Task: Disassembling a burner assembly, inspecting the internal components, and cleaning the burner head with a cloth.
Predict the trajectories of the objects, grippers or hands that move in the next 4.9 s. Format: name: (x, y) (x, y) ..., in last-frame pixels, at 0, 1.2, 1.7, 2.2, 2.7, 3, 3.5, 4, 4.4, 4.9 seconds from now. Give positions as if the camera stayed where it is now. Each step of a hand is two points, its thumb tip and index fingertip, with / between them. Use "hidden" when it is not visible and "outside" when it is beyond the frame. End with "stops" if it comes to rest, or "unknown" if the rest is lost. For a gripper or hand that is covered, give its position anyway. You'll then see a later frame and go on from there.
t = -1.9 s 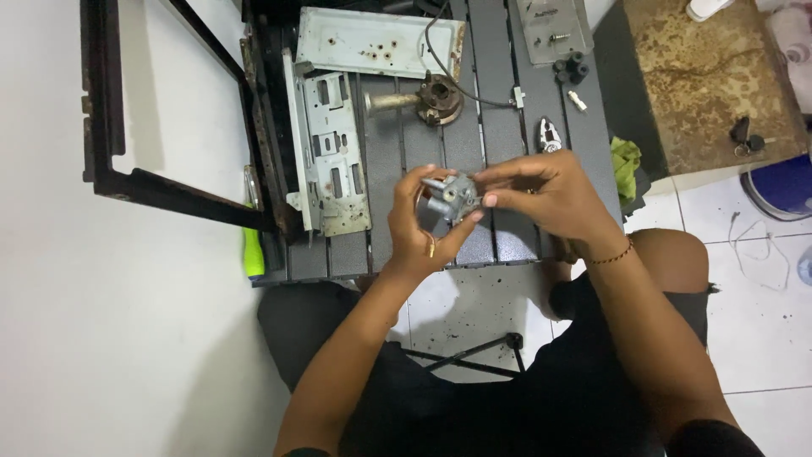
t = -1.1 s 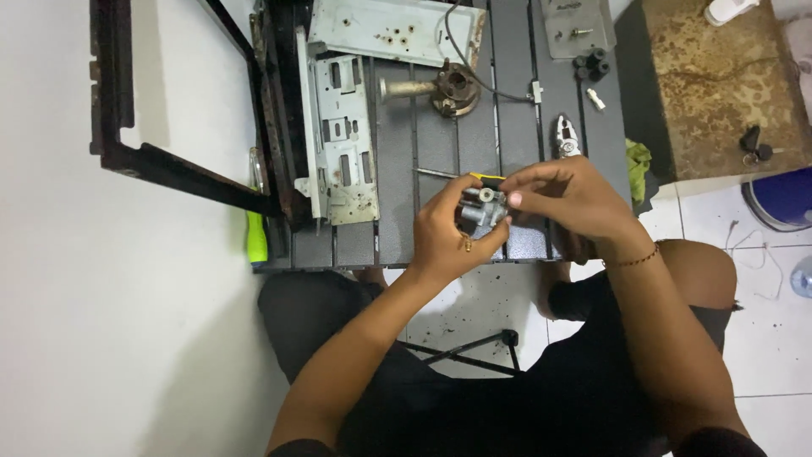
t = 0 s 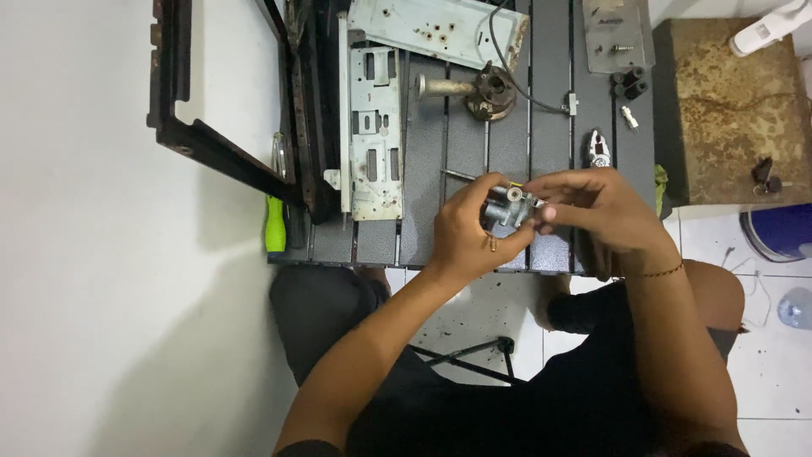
silver gas valve body: (510, 209) (511, 211) (509, 212) (509, 209) (501, 195) (503, 192) (523, 174) (524, 181) (542, 176) (529, 186)
bent copper tube with brass tip: (490, 240) (488, 244) (487, 246) (485, 248) (463, 220) (469, 202) (480, 173) (481, 184) (527, 224) (496, 192)
left hand: (534, 209)/(511, 187) (533, 220)/(514, 189) (534, 216)/(514, 190) (527, 212)/(511, 190) (522, 210)/(503, 172) (524, 209)/(490, 156) (497, 185)/(489, 167) (492, 184)/(496, 163) (518, 215)/(527, 203) (502, 197)/(502, 184)
right hand: (542, 214)/(528, 190) (548, 215)/(532, 192) (540, 220)/(528, 194) (533, 227)/(527, 187) (533, 230)/(522, 181) (506, 224)/(512, 168) (512, 194)/(529, 153) (524, 202)/(522, 168) (558, 181)/(535, 174) (527, 203)/(521, 172)

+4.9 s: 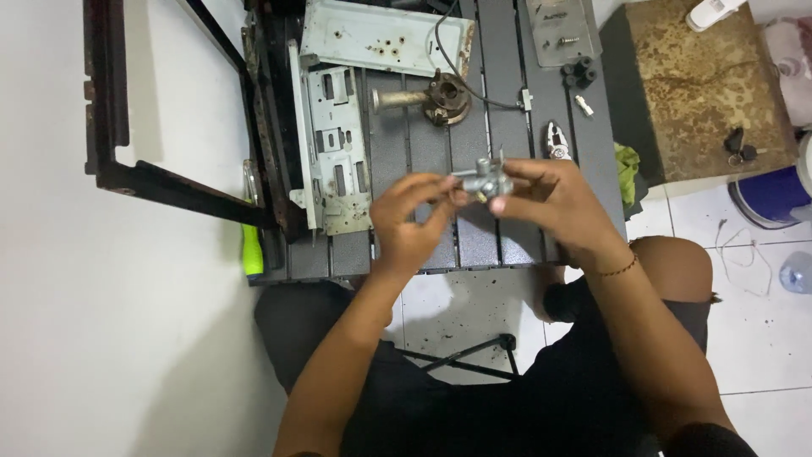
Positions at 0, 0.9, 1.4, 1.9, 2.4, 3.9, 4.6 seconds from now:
silver gas valve body: (485, 184) (472, 216) (475, 212) (496, 180) (488, 196) (487, 185) (480, 189)
bent copper tube with brass tip: (454, 193) (438, 184) (445, 177) (470, 219) (460, 188) (451, 200) (449, 204)
left hand: (461, 198)/(457, 185) (449, 180)/(441, 171) (436, 179)/(441, 156) (446, 224)/(478, 207) (445, 205)/(451, 168) (468, 223)/(467, 214) (467, 227)/(465, 217)
right hand: (483, 201)/(478, 171) (482, 236)/(471, 225) (482, 230)/(469, 201) (499, 210)/(489, 166) (491, 226)/(482, 177) (500, 196)/(495, 166) (489, 197)/(484, 173)

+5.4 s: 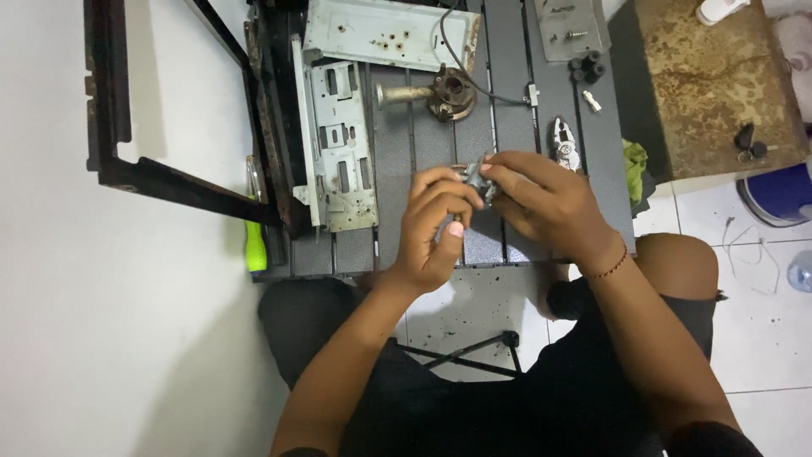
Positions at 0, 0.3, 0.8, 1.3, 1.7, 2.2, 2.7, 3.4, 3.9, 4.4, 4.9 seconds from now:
silver gas valve body: (478, 180) (470, 198) (473, 199) (470, 210) (453, 215) (447, 237) (433, 269) (429, 261) (445, 237) (430, 242) (432, 235)
bent copper tube with brass tip: (457, 216) (441, 209) (453, 212) (452, 184) (438, 169) (457, 182) (464, 218) (460, 209) (462, 175) (454, 198) (466, 217)
left hand: (460, 222)/(470, 229) (418, 221)/(458, 223) (454, 220)/(468, 224) (439, 190)/(460, 185) (436, 178)/(450, 168) (454, 184)/(463, 188) (465, 207)/(469, 235) (456, 197)/(463, 218) (448, 185)/(463, 180) (444, 203)/(457, 198) (458, 227)/(461, 237)
right hand: (489, 188)/(482, 170) (477, 204)/(473, 175) (471, 208)/(469, 174) (471, 233)/(468, 189) (457, 244)/(452, 206) (484, 174)/(489, 191) (471, 203)/(491, 235) (472, 203)/(467, 224) (488, 167)/(479, 181) (481, 190)/(468, 181) (478, 200)/(468, 197)

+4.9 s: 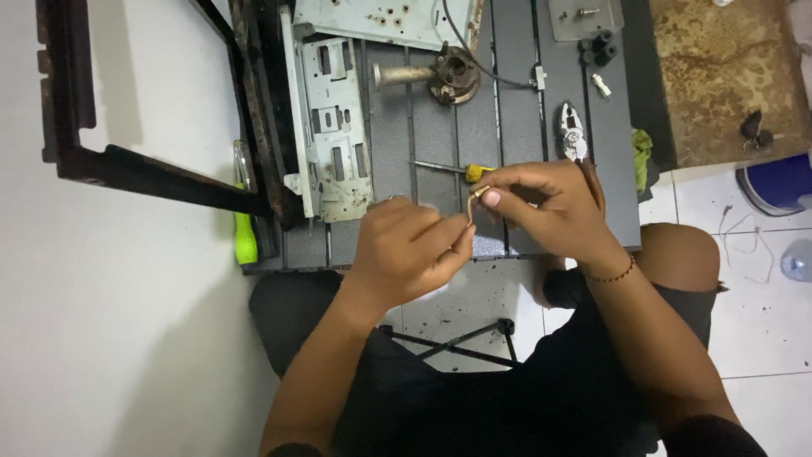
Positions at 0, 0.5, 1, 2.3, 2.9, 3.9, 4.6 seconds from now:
silver gas valve body: (434, 229) (436, 222) (436, 222) (411, 231) (425, 232) stops
bent copper tube with brass tip: (471, 211) (434, 164) (423, 147) (417, 155) (434, 163) (435, 175) (436, 172)
brown-handled pliers: (576, 151) (576, 151) (591, 188) (486, 188) (506, 200) (509, 206) (502, 202)
left hand: (463, 222)/(465, 233) (442, 169)/(435, 174) (410, 150)/(426, 153) (408, 156)/(420, 159) (432, 168)/(438, 174) (424, 167)/(437, 184) (427, 167)/(443, 175)
right hand: (483, 192)/(473, 189) (542, 211)/(588, 195) (549, 205)/(584, 198) (495, 211)/(501, 212) (500, 213)/(517, 226) (497, 213)/(518, 223) (493, 215)/(516, 227)

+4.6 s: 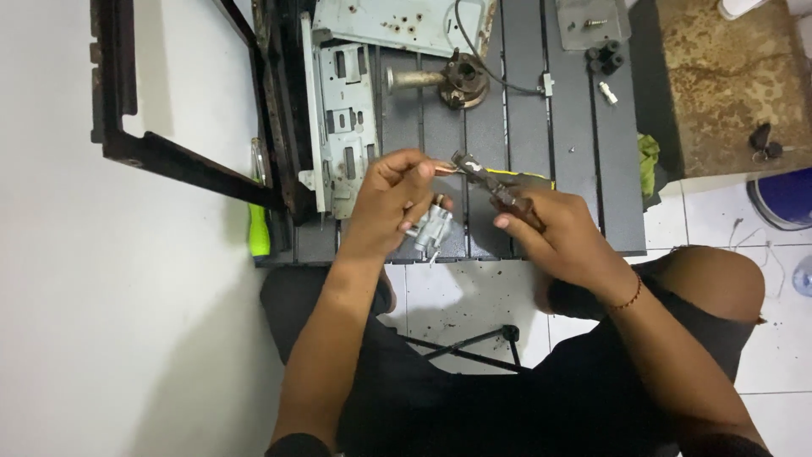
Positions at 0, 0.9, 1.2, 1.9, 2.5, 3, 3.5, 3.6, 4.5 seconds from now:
silver gas valve body: (433, 230) (432, 229) (436, 225) (433, 236) (429, 207) hidden hidden hidden hidden
bent copper tube with brass tip: (443, 170) (432, 174) (432, 174) (436, 178) (439, 147) (445, 132) (435, 159) (433, 155) (413, 155)
brown-handled pliers: (502, 194) (502, 194) (503, 193) (508, 192) (513, 178) (526, 169) (498, 193) (499, 188) (485, 200)
left hand: (434, 165)/(450, 173) (451, 180)/(455, 183) (451, 173)/(458, 181) (454, 181)/(455, 199) (459, 156)/(449, 154) (435, 140)/(431, 140) (431, 157)/(445, 166) (427, 159)/(444, 161) (408, 147)/(421, 153)
right hand: (497, 215)/(520, 227) (499, 212)/(523, 232) (499, 208)/(522, 227) (501, 206)/(525, 222) (501, 191)/(520, 206) (511, 186)/(533, 211) (488, 208)/(511, 235) (492, 205)/(514, 234) (475, 213)/(494, 233)

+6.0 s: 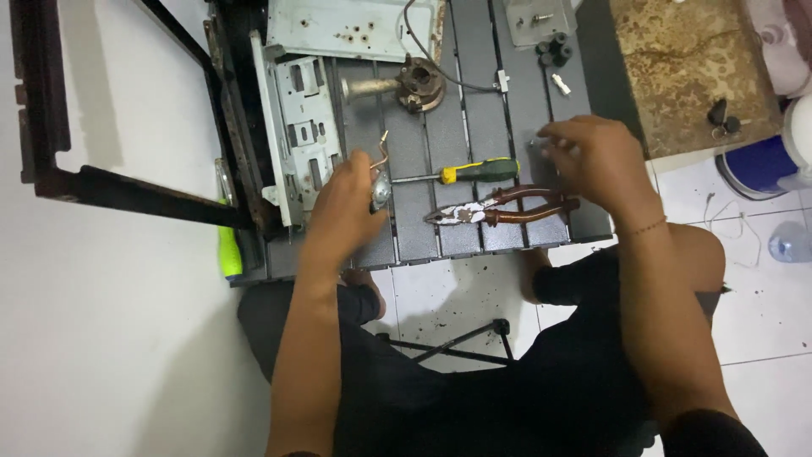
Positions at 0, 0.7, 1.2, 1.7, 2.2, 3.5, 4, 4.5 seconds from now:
silver gas valve body: (379, 192) (413, 179) (418, 183) (418, 183) (423, 186) (433, 185) (410, 157) (405, 145)
bent copper tube with brass tip: (382, 156) (390, 142) (405, 151) (409, 152) (417, 157) (467, 163) (464, 147) (457, 165)
tiny metal screw: (534, 142) (471, 157) (459, 174) hidden hidden hidden hidden hidden
left hand: (383, 217)/(372, 182) (435, 206)/(391, 180) (444, 197)/(396, 181) (438, 197)/(400, 183) (444, 199)/(409, 187) (450, 194)/(436, 155) (420, 155)/(410, 133) (411, 159)/(413, 137)
right hand: (548, 153)/(539, 138) (477, 157)/(476, 147) (460, 173)/(460, 167) outside outside (481, 146)/(475, 150) (465, 157)/(459, 157) (457, 169)/(452, 164)

